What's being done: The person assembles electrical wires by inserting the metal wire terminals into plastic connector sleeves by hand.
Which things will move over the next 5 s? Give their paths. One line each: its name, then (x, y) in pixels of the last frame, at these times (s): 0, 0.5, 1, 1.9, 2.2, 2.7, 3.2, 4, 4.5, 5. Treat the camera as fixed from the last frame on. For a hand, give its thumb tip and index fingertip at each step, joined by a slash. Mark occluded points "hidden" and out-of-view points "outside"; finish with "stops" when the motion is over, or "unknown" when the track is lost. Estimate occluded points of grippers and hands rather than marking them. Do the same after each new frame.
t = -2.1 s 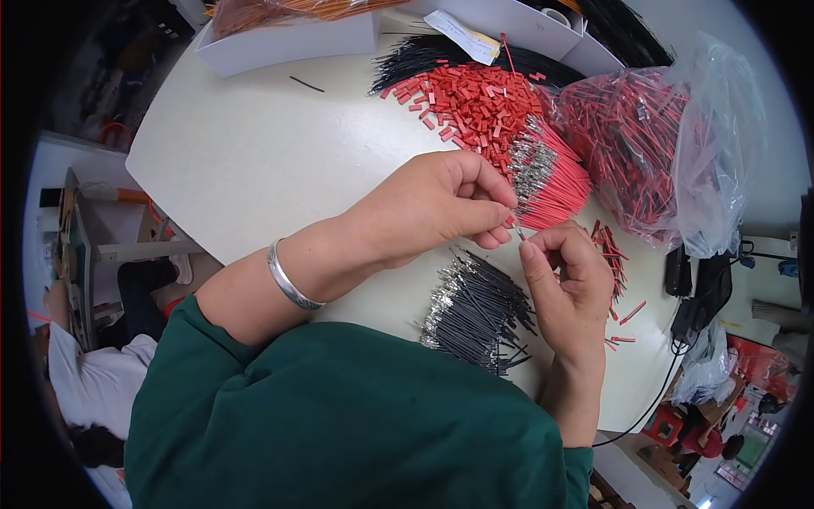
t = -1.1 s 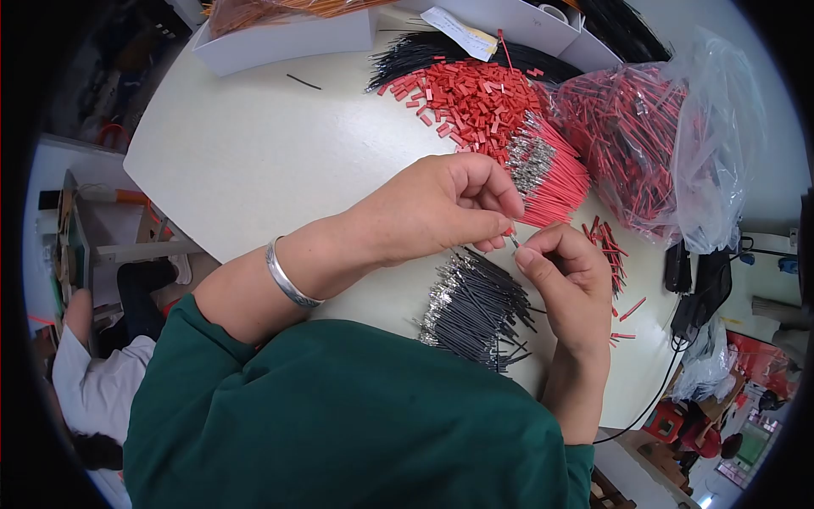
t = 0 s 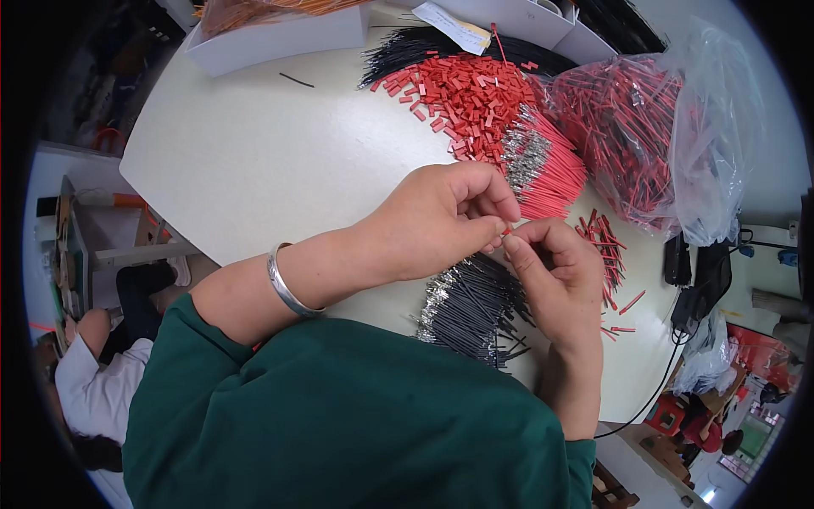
red plastic connector sleeve: hidden hidden hidden hidden (483, 179) (505, 208) (507, 210) stops
black wire with metal terminal: hidden hidden hidden (497, 227) (507, 220) (515, 219) (521, 232) (523, 222) (527, 226) (526, 229)
red wire with metal terminal: hidden hidden (501, 237) hidden hidden hidden (529, 218) (527, 220) (539, 235) (551, 251)
left hand: (501, 231)/(509, 219) (451, 159)/(464, 144) (450, 166)/(461, 150) (465, 176)/(456, 162) (468, 183)/(466, 175) (493, 214)/(498, 205) (491, 231)/(503, 222) (503, 225)/(508, 211) (500, 214)/(513, 204) (501, 215)/(512, 209)
right hand: (509, 241)/(514, 243) (545, 239)/(551, 229) (516, 245)/(524, 243) (509, 247)/(520, 244) (517, 240)/(522, 231) (521, 233)/(525, 219) (534, 228)/(532, 212) (529, 226)/(532, 224) (532, 234)/(539, 235) (532, 237)/(540, 239)

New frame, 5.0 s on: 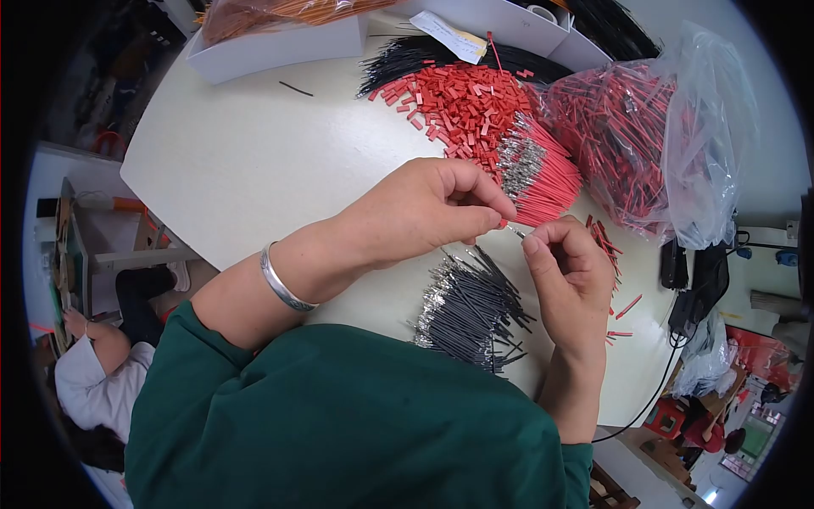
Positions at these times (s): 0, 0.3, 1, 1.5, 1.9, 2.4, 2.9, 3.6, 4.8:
red plastic connector sleeve: (502, 223) (501, 220) (501, 214) (500, 218) (501, 223) (502, 226) (505, 230) (509, 227) (530, 238)
red wire with metal terminal: (546, 257) (554, 267) (555, 274) (552, 272) (553, 269) (549, 266) hidden hidden hidden
left hand: (496, 222)/(507, 216) (496, 218)/(503, 212) (497, 209)/(501, 205) (498, 215)/(500, 211) (498, 218)/(501, 216) (498, 222)/(501, 218) (503, 227)/(506, 212) (504, 223)/(503, 203) (506, 236)/(515, 201)
right hand: (527, 243)/(535, 245) (527, 244)/(536, 241) (529, 242)/(538, 236) (520, 250)/(528, 244) (521, 253)/(530, 251) (522, 244)/(530, 241) (518, 245)/(526, 247) (515, 244)/(513, 246) (542, 256)/(548, 252)

